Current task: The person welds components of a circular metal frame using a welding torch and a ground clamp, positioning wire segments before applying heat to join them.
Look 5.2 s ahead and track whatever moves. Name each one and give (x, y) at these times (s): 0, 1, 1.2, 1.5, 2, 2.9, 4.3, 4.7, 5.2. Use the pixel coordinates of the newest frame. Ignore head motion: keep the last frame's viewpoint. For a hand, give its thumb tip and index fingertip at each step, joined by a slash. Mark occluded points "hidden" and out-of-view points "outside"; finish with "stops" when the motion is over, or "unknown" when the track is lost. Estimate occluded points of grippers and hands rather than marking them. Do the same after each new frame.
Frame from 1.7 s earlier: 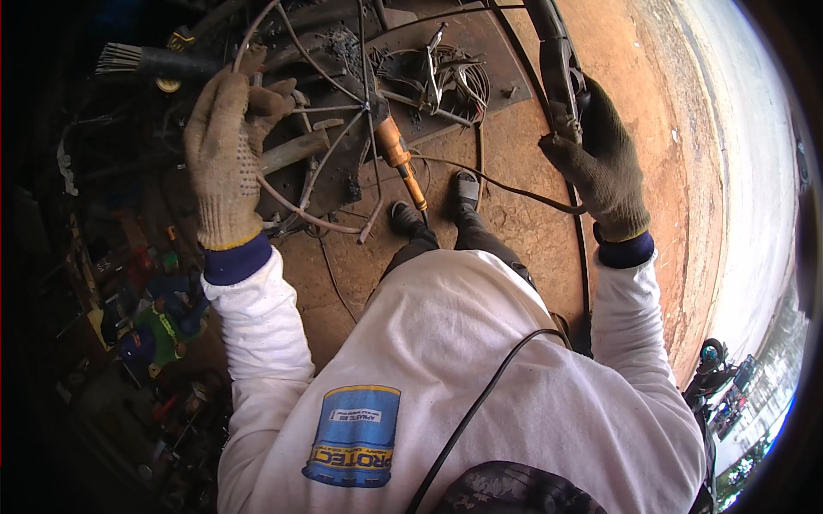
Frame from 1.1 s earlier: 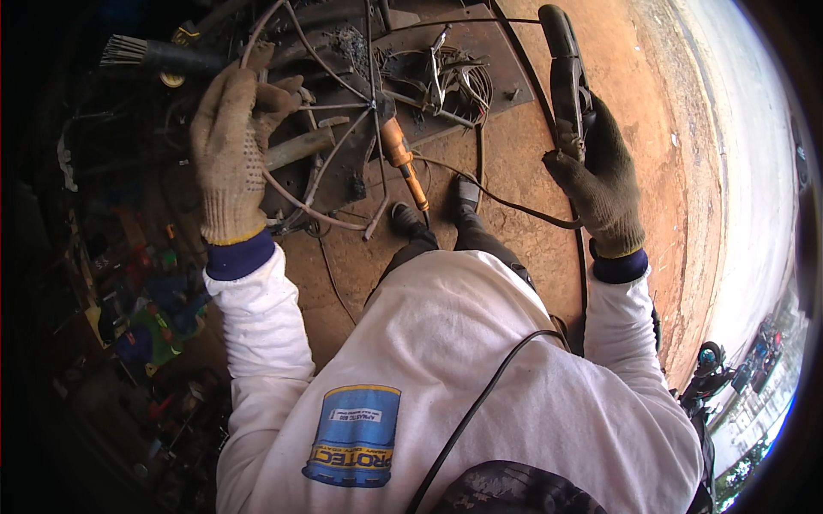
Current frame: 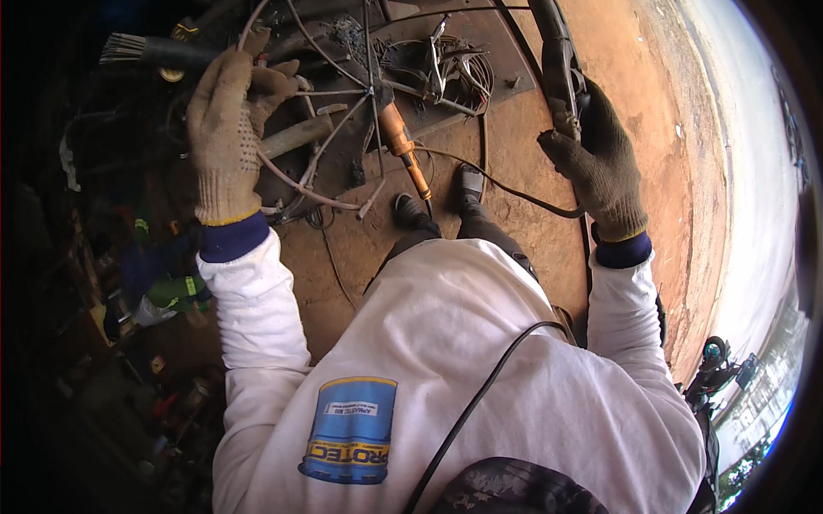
domed round metal wire frame: (321, 94) (311, 78) (319, 77) (318, 82) (318, 90) (313, 92) (308, 92) (306, 92) (315, 97)
black welding electrode holder with rod: (559, 67) (535, 86) (529, 91) (520, 98) (540, 35) (550, 30) (548, 50) (556, 52) (635, 191)
left hand: (239, 57)/(259, 42) (237, 36)/(256, 22) (240, 34)/(264, 17) (242, 47)/(258, 29) (246, 61)/(261, 48) (240, 66)/(259, 52) (258, 75)/(260, 59) (243, 63)/(254, 45) (246, 61)/(258, 49)
right hand: (541, 140)/(560, 83) (513, 175)/(543, 111) (501, 171)/(532, 109) (491, 166)/(541, 96) (526, 109)/(546, 60) (551, 104)/(563, 55) (539, 126)/(558, 67) (547, 125)/(562, 71) (609, 237)/(626, 180)

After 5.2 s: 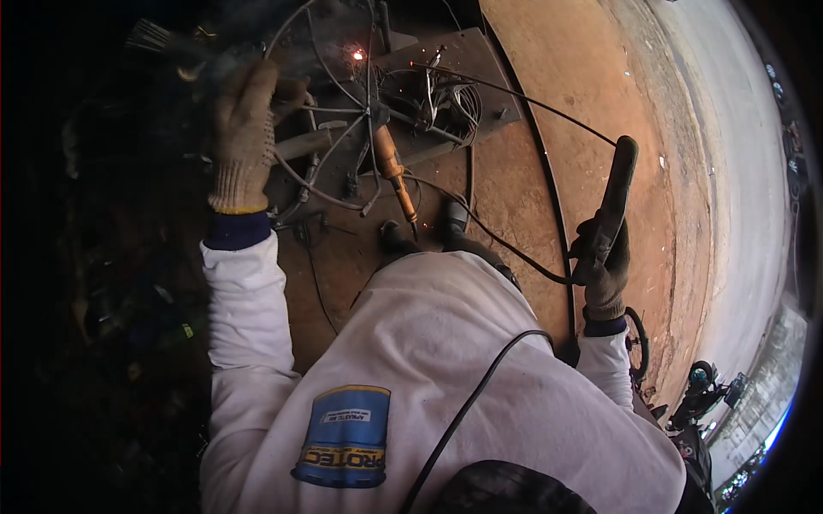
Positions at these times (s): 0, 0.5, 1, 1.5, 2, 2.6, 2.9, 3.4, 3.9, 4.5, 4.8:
black welding electrode holder with rod: (610, 208) (571, 208) (562, 208) (560, 208) (571, 206) (560, 207) (559, 210) (554, 214) (570, 197) (566, 203) (573, 206)
left hand: (269, 66)/(279, 59) (273, 64)/(286, 55) (274, 63)/(284, 55) (270, 67)/(278, 60) (266, 75)/(273, 58) (269, 63)/(283, 55) (265, 66)/(281, 56) (249, 83)/(253, 73) (267, 64)/(273, 50) (270, 62)/(285, 51) (257, 79)/(275, 64)
right hand: (584, 250)/(602, 200) (548, 266)/(573, 206) (542, 264)/(564, 208) (535, 265)/(562, 206) (557, 237)/(567, 205) (538, 261)/(559, 206) (538, 265)/(559, 208) (526, 272)/(558, 214) (559, 227)/(566, 193) (543, 250)/(563, 201) (549, 255)/(568, 203)

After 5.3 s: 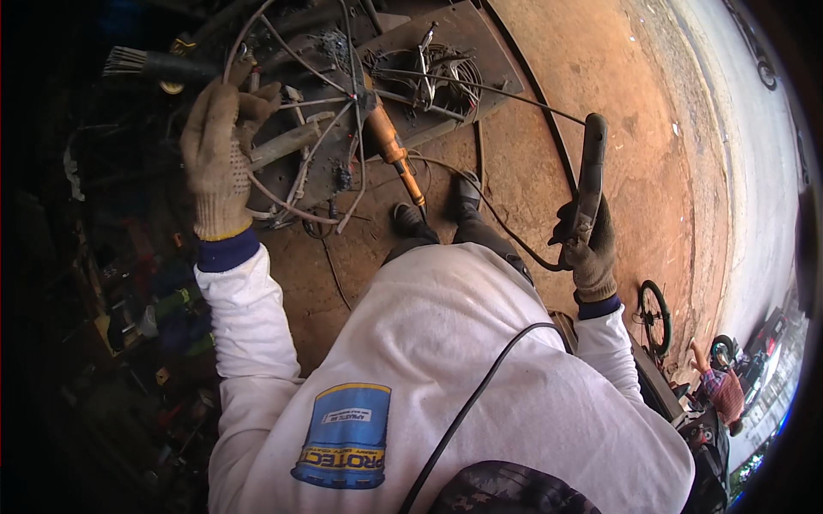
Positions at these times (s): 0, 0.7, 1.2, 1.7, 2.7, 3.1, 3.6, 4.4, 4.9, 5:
domed round metal wire frame: (302, 105) (307, 100) (305, 108) (295, 121) (298, 130) (292, 134) (293, 143) (291, 133) (312, 122) (314, 118)
black welding electrode holder with rod: (588, 184) (594, 180) (620, 178) hidden hidden hidden hidden hidden hidden hidden
metal chipping hammer: hidden hidden hidden hidden hidden hidden (306, 45) outside (445, 120) (427, 119)
left hand: (224, 90)/(242, 70) (233, 83)/(251, 64) (230, 99)/(252, 75) (239, 121)/(255, 95) (240, 150)/(254, 136) (236, 155)/(248, 129) (236, 176)/(251, 146) (229, 145)/(248, 118) (262, 72)/(281, 72) (261, 70)/(285, 72)
right hand: (566, 233)/(584, 179) (574, 229)/(584, 181) (599, 217)/(600, 176) unknown

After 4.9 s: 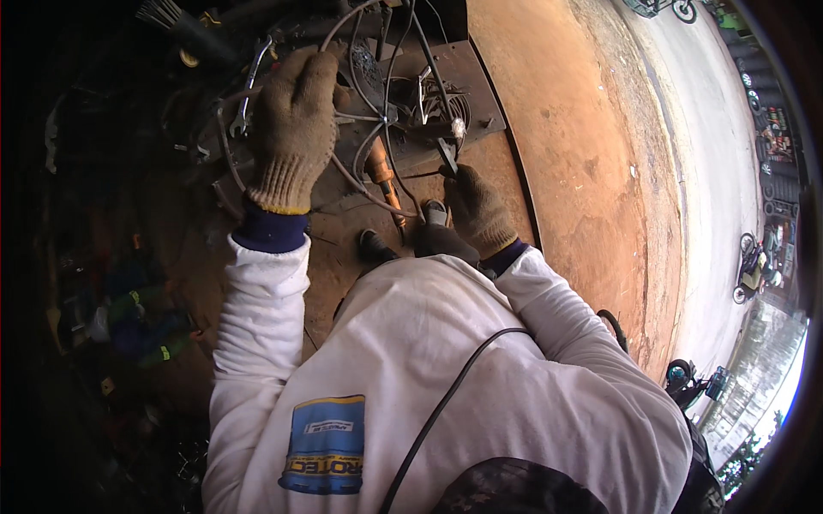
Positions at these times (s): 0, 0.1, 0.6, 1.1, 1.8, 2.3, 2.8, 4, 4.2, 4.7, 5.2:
domed round metal wire frame: (360, 116) (363, 113) (366, 111) (362, 106) (363, 106) (357, 107) (350, 107) (344, 112) (343, 109) (274, 82) (259, 89)
metal chipping hammer: (449, 144) (434, 141) (416, 147) (424, 152) (411, 145) (426, 150) (442, 114) (418, 116) (451, 108) (486, 149) (483, 148)
left hand: (332, 55)/(339, 64) (332, 53)/(343, 64) (344, 89)/(343, 57) (328, 84)/(335, 54) (332, 71)/(333, 53) (314, 56)/(326, 55) (299, 64)/(314, 58) (285, 83)/(300, 72) (281, 85)/(297, 75) (152, 82)/(140, 45) (113, 92)/(115, 65)
right hand: (450, 189)/(447, 178) (436, 183)/(436, 169) (426, 176)/(422, 157) (431, 178)/(424, 155) (434, 174)/(427, 155) (434, 173)/(429, 150) (444, 151)/(441, 144) (434, 148)/(427, 150) (454, 140)/(440, 149) (484, 174)/(475, 182) (481, 172)/(470, 180)

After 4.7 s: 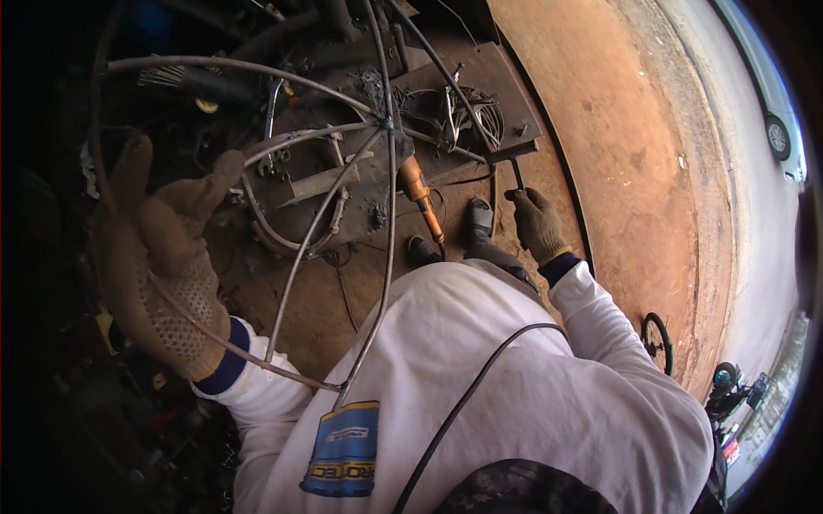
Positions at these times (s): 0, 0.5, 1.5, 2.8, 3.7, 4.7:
domed round metal wire frame: (264, 167) (255, 171) (356, 156) (248, 189) (195, 239) (308, 156)
metal chipping hammer: (516, 164) (513, 163) (444, 147) (446, 81) (316, 89) hidden
left hand: (152, 208)/(134, 157) (123, 220)/(120, 174) (305, 125)/(322, 112) (130, 249)/(155, 171) (109, 329)/(110, 263) (183, 179)/(203, 116)
right hand: (514, 192)/(506, 200) (511, 190)/(503, 197) (460, 188)/(460, 171) (461, 123)/(459, 115) (323, 105)/(328, 99) (430, 289)/(410, 270)

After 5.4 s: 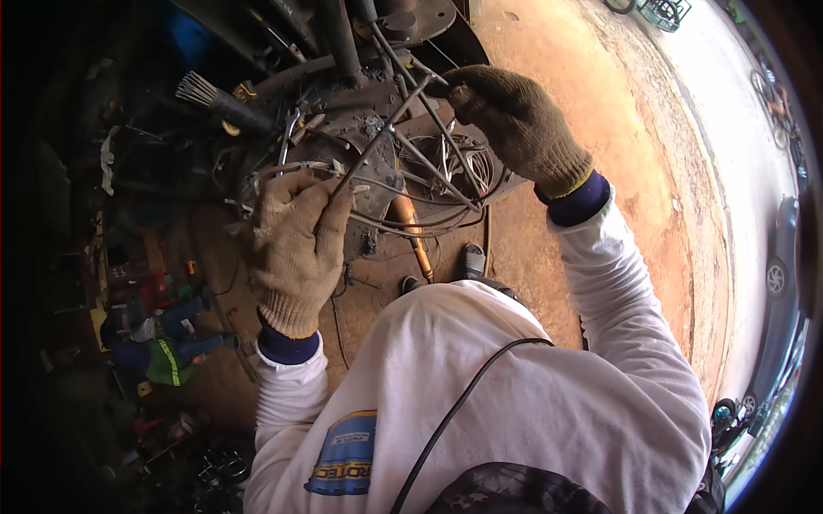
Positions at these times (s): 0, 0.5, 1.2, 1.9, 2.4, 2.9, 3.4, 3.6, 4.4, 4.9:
domed round metal wire frame: (405, 161) (363, 152) (340, 238) (355, 307) (370, 300) (400, 286) (389, 274) (384, 283) (395, 273) (390, 270)
black welding electrode holder with rod: (364, 10) (364, 10) (364, 10) (364, 10) (364, 10) outside outside outside (561, 204) (549, 170)
left hand: (340, 186)/(331, 175) (277, 210)/(296, 197) (289, 294)/(293, 270) (411, 357)/(334, 332) (416, 312)/(347, 322) (438, 296)/(376, 317) (432, 280)/(376, 298) (417, 281)/(386, 291) (399, 289)/(387, 291) (395, 284)/(341, 283)
right hand: (453, 98)/(442, 88) (596, 71)/(575, 51) (417, 271)/(396, 249) (409, 302)/(395, 293) (442, 202)/(433, 169) (341, 9)/(355, 1) outside (550, 21)/outside (561, 223)/(551, 195) (527, 176)/(513, 155)

